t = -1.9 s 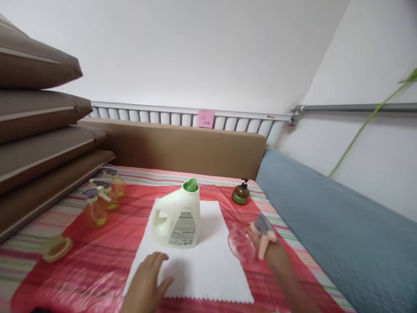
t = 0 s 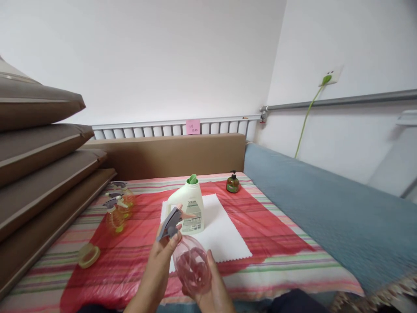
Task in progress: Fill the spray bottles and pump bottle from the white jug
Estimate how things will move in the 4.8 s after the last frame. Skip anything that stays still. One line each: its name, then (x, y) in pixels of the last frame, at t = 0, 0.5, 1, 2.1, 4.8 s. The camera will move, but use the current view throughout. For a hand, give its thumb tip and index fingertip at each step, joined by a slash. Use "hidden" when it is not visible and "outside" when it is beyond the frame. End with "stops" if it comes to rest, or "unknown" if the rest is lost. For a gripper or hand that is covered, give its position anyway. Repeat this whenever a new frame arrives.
clear pink spray bottle: (192, 264) (194, 264) (192, 262) (197, 262) (252, 184)
grey and pink spray head: (172, 223) (174, 225) (170, 222) (150, 219) hidden
left hand: (179, 233)/(179, 222) (182, 236)/(182, 226) (178, 232)/(177, 223) (158, 222)/(157, 214) unknown
right hand: (207, 248)/(192, 252) (208, 248)/(194, 251) (206, 249)/(191, 253) (211, 249)/(198, 251) (260, 175)/(258, 174)

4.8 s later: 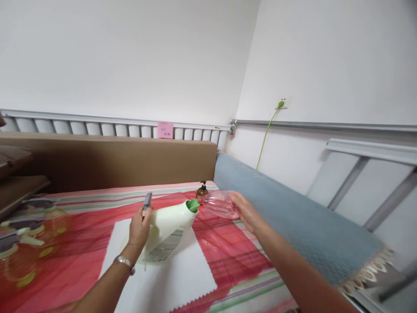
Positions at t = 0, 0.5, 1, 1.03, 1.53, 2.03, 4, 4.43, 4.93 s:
clear pink spray bottle: (220, 204) (220, 201) (222, 198) (222, 198) (216, 192) (185, 190) (165, 283) (149, 310) (145, 299)
grey and pink spray head: hidden (147, 203) (149, 203) (149, 203) (149, 203) (140, 207) (66, 223) (27, 238) (81, 256)
white jug with green spout: hidden (167, 230) (168, 231) (168, 231) (169, 232) (161, 232) (144, 233) stops
right hand: (229, 194)/(226, 192) (225, 190)/(225, 186) (224, 188)/(225, 182) (224, 188)/(225, 182) (214, 190)/(220, 176) (184, 204)/(181, 179) (183, 262)/(178, 261) (172, 285)/(164, 285) (170, 281)/(163, 275)

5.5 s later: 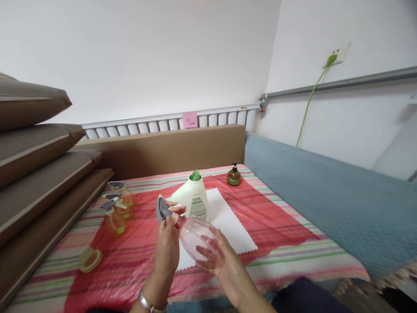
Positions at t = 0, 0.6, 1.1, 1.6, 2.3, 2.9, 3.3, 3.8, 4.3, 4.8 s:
clear pink spray bottle: (200, 242) (197, 246) (191, 247) (187, 256) (186, 254) (187, 254) (189, 259) (190, 260) (189, 255) (188, 256)
grey and pink spray head: (164, 210) (163, 214) (151, 217) (141, 219) (138, 217) (139, 217) (144, 219) (142, 225) (138, 227) (141, 223)
left hand: (170, 214)/(178, 207) (172, 218)/(180, 215) (160, 221)/(168, 217) (150, 223)/(161, 218) (145, 223)/(152, 212) (148, 223)/(151, 218) (154, 229)/(152, 223) (153, 238)/(146, 238) (149, 238)/(142, 239) (146, 237)/(144, 244)
right hand: (218, 229)/(210, 226) (215, 231)/(207, 230) (205, 258)/(205, 227) (214, 242)/(191, 244) (201, 285)/(206, 230) (204, 277)/(206, 235) (218, 239)/(197, 241) (217, 240)/(199, 238) (213, 248)/(200, 240) (211, 249)/(199, 239)

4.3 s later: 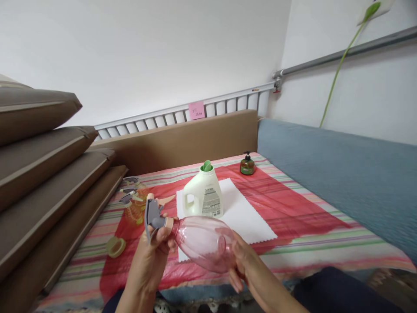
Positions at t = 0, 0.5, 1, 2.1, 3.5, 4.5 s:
clear pink spray bottle: (206, 243) (206, 244) (206, 249) (202, 250) (206, 255) (134, 235)
grey and pink spray head: (154, 217) (157, 214) (161, 212) (154, 212) (158, 224) (122, 216)
left hand: (166, 228)/(160, 229) (163, 227)/(161, 233) (171, 224)/(172, 225) (164, 223)/(162, 233) (171, 229)/(174, 223) (131, 217)/(129, 217)
right hand: (231, 237)/(216, 229) (230, 238)/(215, 228) (230, 228)/(209, 248) (228, 244)/(209, 230) (220, 243)/(202, 241) unknown

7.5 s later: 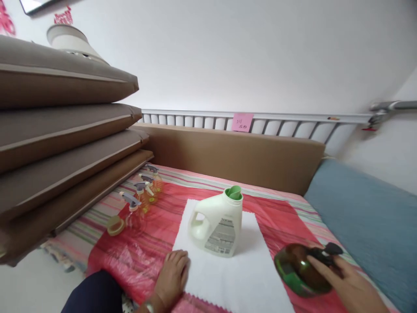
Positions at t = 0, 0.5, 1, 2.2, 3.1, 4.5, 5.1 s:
green pump bottle: (262, 252) outside outside outside outside outside outside
black pump head: (272, 235) outside (189, 278) (198, 270) (200, 284) (187, 277) (191, 274)
left hand: (185, 266)/(191, 262) outside/(225, 288) outside/(198, 267) (206, 286)/(205, 259) (208, 302)/(210, 265) (203, 290)/(201, 264) (202, 290)/(203, 258)

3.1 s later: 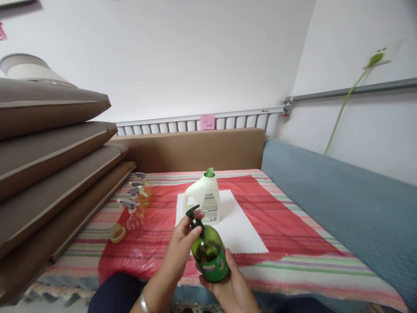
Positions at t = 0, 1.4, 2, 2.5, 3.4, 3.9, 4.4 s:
green pump bottle: (209, 254) (207, 253) (207, 253) (208, 253) (213, 251) (237, 236) (257, 223)
black pump head: (195, 217) (187, 220) (189, 218) (177, 213) (165, 208) (181, 190) (188, 189)
left hand: (202, 227)/(200, 213) (199, 227)/(195, 218) (198, 227)/(196, 214) (185, 219)/(181, 209) (164, 202)/(169, 202) (182, 186)/(185, 189) (195, 187)/(194, 186)

